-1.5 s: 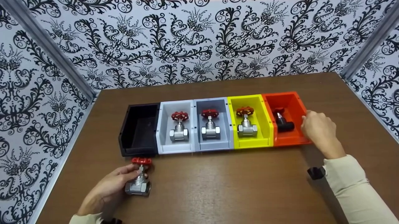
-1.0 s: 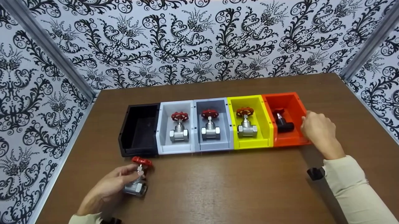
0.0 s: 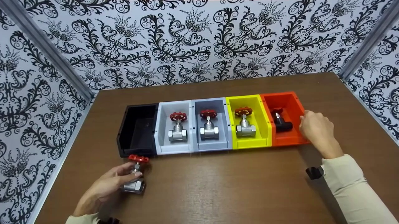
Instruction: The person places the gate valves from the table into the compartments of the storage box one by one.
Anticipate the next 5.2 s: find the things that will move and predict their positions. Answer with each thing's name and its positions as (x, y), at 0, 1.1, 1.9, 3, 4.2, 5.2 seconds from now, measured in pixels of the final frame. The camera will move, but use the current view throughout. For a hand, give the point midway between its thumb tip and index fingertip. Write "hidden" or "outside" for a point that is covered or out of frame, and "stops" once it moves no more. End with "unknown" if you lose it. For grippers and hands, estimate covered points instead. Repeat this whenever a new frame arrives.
silver gate valve with red handwheel: (136, 175) (135, 177) (130, 175) (129, 155) (134, 137) (137, 131)
left hand: (140, 170) (141, 174) (137, 171) (134, 151) (138, 133) (141, 128)

